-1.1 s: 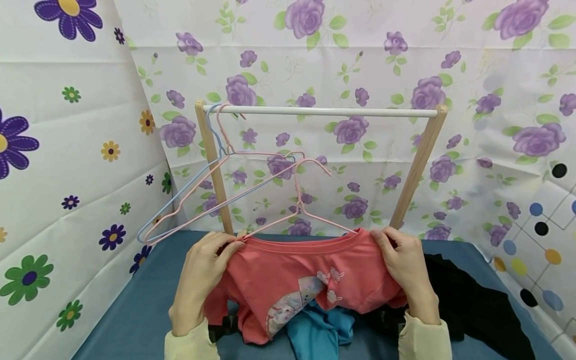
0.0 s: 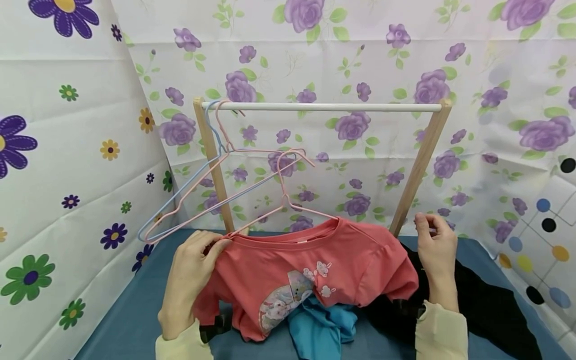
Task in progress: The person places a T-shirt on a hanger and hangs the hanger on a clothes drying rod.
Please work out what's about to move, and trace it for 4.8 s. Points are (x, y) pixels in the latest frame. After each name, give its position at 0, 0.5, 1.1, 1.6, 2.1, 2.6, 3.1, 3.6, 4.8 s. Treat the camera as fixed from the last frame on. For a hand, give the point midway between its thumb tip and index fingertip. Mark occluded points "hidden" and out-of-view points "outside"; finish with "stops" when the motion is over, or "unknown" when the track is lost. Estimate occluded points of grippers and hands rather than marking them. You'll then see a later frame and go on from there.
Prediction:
coral pink printed T-shirt: (299, 270) (296, 262) (284, 253) (279, 244) (265, 230) (261, 225) (266, 233) stops
pink wire hanger: (288, 204) (280, 196) (266, 181) (266, 173) (247, 149) (254, 139) (265, 150) (271, 153) (270, 153)
left hand: (226, 239) (220, 236) (210, 231) (208, 224) (196, 201) (201, 190) (212, 192) (218, 199) (197, 191)
right hand: (410, 215) (399, 211) (390, 214) stops

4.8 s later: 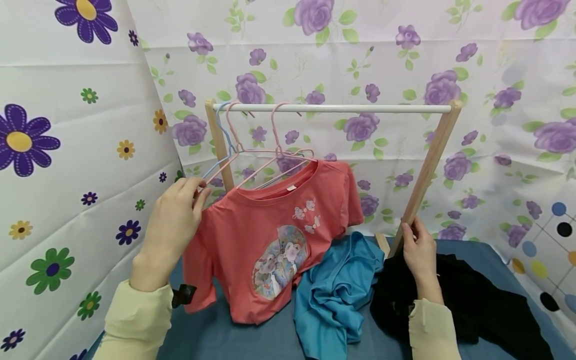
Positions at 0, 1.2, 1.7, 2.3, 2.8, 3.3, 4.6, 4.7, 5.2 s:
pink wire hanger: (240, 151) (240, 151) (243, 152) (226, 144) (221, 140) (202, 160) (160, 164) (158, 164) (138, 169)
left hand: (208, 190) (199, 197) (198, 195) (188, 193) (186, 194) (175, 217) (145, 228) (141, 229) (124, 235)

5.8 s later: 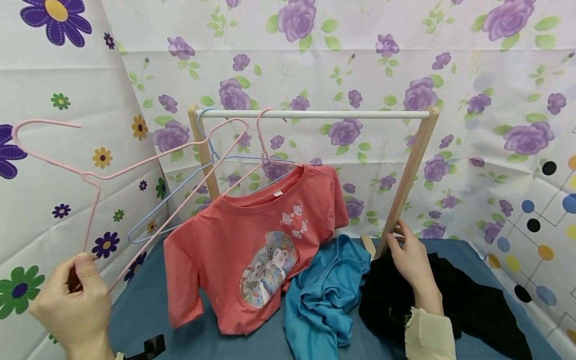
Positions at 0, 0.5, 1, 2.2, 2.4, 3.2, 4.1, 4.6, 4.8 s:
pink wire hanger: (95, 179) (97, 179) (108, 181) (151, 180) (162, 180) (223, 187) (276, 203) (293, 210) (295, 209)
blue T-shirt: (323, 295) (323, 295) (323, 295) (323, 296) (323, 295) (324, 290) (332, 284) stops
left hand: (88, 253) (90, 253) (95, 253) (128, 244) (134, 243) (178, 240) (222, 244) (234, 246) (238, 246)
right hand: (387, 223) (385, 230) (365, 236) (342, 239) (344, 237) (357, 227) (381, 216) stops

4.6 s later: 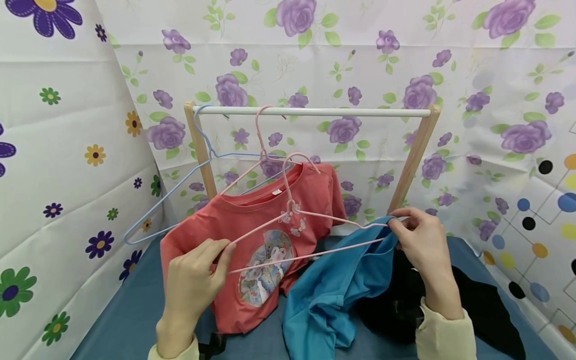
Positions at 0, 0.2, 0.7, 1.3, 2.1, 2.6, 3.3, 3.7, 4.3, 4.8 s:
left hand: (233, 246) (237, 246) (237, 245) (239, 246) (236, 245) (236, 244) (231, 243) (238, 243) (241, 244) (248, 244)
right hand: (384, 216) (384, 217) (379, 219) (375, 224) (378, 228) (382, 229) (376, 233) (371, 238) (363, 239) (363, 239)

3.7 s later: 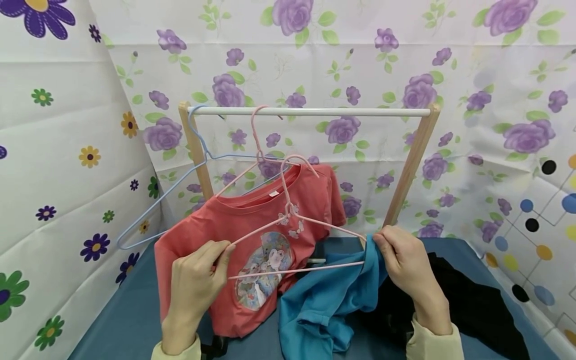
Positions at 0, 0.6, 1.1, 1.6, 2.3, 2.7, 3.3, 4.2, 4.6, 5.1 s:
pink wire hanger: (291, 212) (295, 215) (300, 215) (309, 219) (338, 236) (351, 241) (360, 236) (375, 232) (378, 231) (387, 228)
blue T-shirt: (326, 291) (324, 293) (324, 293) (322, 294) (326, 296) (329, 297) (331, 295) (348, 290) (347, 290) (341, 291)
left hand: (234, 246) (237, 247) (243, 247) (251, 249) (275, 258) (286, 262) (296, 263) (330, 310) (318, 309) (294, 288)
right hand: (370, 241) (362, 241) (362, 241) (353, 243) (345, 246) (343, 248) (352, 245) (363, 239) (366, 239) (373, 236)

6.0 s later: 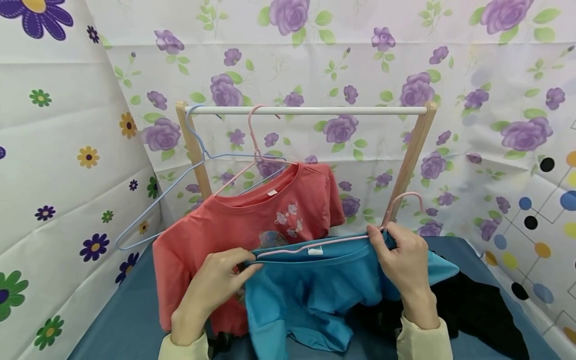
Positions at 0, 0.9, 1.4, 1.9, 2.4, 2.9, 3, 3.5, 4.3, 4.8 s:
pink wire hanger: (383, 227) (378, 231) (369, 234) (357, 236) (347, 237) (348, 237) (349, 237) (345, 235) (326, 227) (320, 225)
blue T-shirt: (322, 286) (315, 293) (312, 298) (314, 303) (313, 309) (315, 309) (316, 309) (314, 309) (312, 301) (311, 297)
left hand: (259, 264) (263, 247) (268, 254) (278, 258) (284, 260) (292, 255) (294, 255) (293, 252) (277, 247) (269, 246)
right hand: (370, 238) (363, 239) (356, 240) (346, 244) (340, 246) (340, 245) (340, 245) (344, 244) (356, 239) (362, 242)

